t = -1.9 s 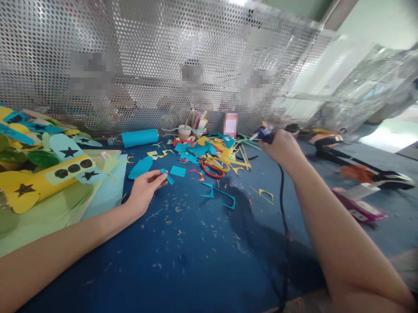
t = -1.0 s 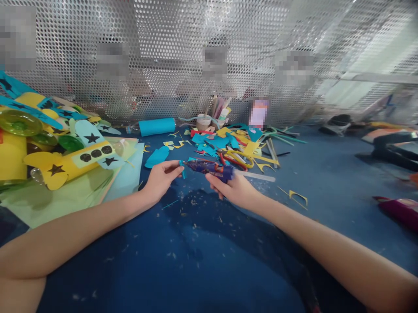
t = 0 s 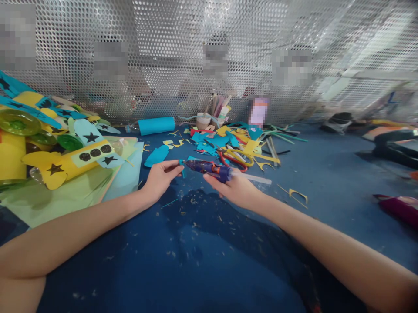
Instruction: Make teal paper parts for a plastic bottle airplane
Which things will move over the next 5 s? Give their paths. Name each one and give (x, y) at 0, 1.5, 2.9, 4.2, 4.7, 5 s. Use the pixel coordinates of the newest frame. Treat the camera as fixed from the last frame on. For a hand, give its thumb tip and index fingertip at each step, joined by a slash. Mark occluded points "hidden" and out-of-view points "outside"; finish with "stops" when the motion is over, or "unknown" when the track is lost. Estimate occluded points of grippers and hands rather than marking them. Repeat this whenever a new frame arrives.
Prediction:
dark blue hot glue gun: (210, 170) (210, 174) hidden (284, 168) stops
small teal paper piece: (182, 168) (178, 163) (181, 163) (193, 176) (197, 176) (197, 179)
left hand: (184, 167)/(183, 163) (178, 162)/(178, 158) (183, 161)/(179, 158) (195, 178)/(191, 170) (196, 179)/(192, 175) (197, 181)/(193, 178)
right hand: (203, 175)/(210, 183) (202, 178)/(210, 186) (255, 150)/(261, 152) (198, 183)/(199, 184) (205, 179)/(204, 179) (201, 182)/(201, 180)

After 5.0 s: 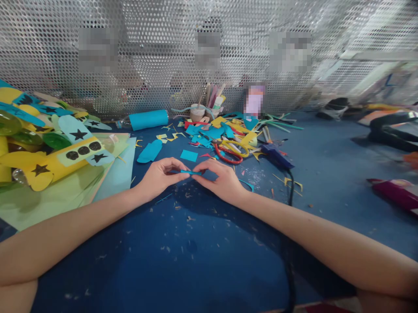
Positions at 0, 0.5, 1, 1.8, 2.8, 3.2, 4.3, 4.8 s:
small teal paper piece: (189, 172) (190, 175) (189, 175) (188, 171) (190, 171) (190, 169) (191, 164) (193, 163)
left hand: (189, 175)/(185, 172) (189, 176)/(186, 174) (188, 176)/(188, 173) (187, 174)/(187, 168) (185, 170)/(186, 171) (184, 169)/(185, 169) (182, 169)/(182, 167) (180, 164)/(183, 165)
right hand: (194, 176)/(194, 174) (195, 175)/(193, 174) (194, 176)/(189, 176) (196, 173)/(194, 173) (196, 172)/(194, 172) (197, 171)/(194, 171) (201, 167)/(197, 167) (203, 164)/(200, 164)

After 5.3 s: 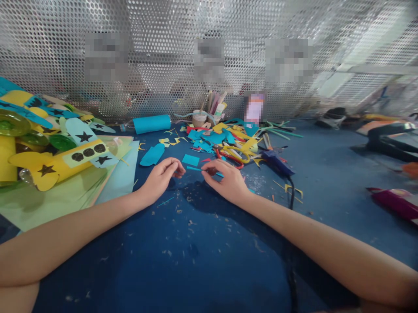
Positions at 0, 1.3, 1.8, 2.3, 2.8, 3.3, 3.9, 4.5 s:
small teal paper piece: (195, 169) (204, 156) stops
small teal paper piece: (191, 160) (190, 160) (190, 162) (192, 164) (194, 168) stops
left hand: (180, 163)/(183, 171) (186, 178)/(185, 180) (189, 176)/(188, 178) (185, 176)/(187, 178) (188, 178)/(191, 179) (189, 178)/(185, 180) (185, 178)/(186, 179) (185, 178)/(187, 172)
right hand: (205, 171)/(202, 171) (199, 171)/(191, 166) (199, 174)/(193, 173) (201, 173)/(195, 172) (200, 174)/(197, 175) (199, 174)/(199, 175) (201, 173)/(199, 175) (198, 176)/(198, 175)

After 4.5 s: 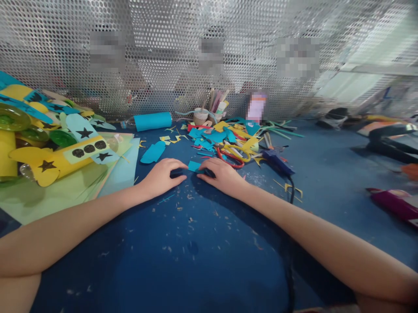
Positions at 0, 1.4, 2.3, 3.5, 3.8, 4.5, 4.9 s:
small teal paper piece: (195, 166) (192, 176) stops
left hand: (186, 176)/(188, 170) (187, 181)/(192, 182) stops
right hand: (198, 173)/(199, 172) (196, 179)/(198, 181) (195, 181)/(194, 183) (195, 179)/(199, 180) stops

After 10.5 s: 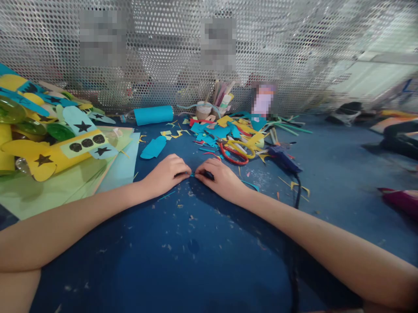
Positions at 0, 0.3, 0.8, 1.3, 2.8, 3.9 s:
dark blue hot glue gun: (284, 158) (284, 158) (284, 158) (284, 158) (284, 158) (279, 151)
small teal paper piece: (193, 175) (192, 176) (195, 175) (200, 178) (194, 164) (185, 163)
left hand: (192, 175)/(191, 177) (190, 176)/(190, 176) (193, 174)/(192, 174) (187, 184)/(195, 182) (196, 166)/(195, 163) (187, 160)/(185, 161)
right hand: (196, 174)/(196, 176) (196, 175)/(196, 177) (200, 166)/(197, 164) (197, 174)/(199, 182) (198, 172)/(196, 176) (280, 155)/(282, 157)

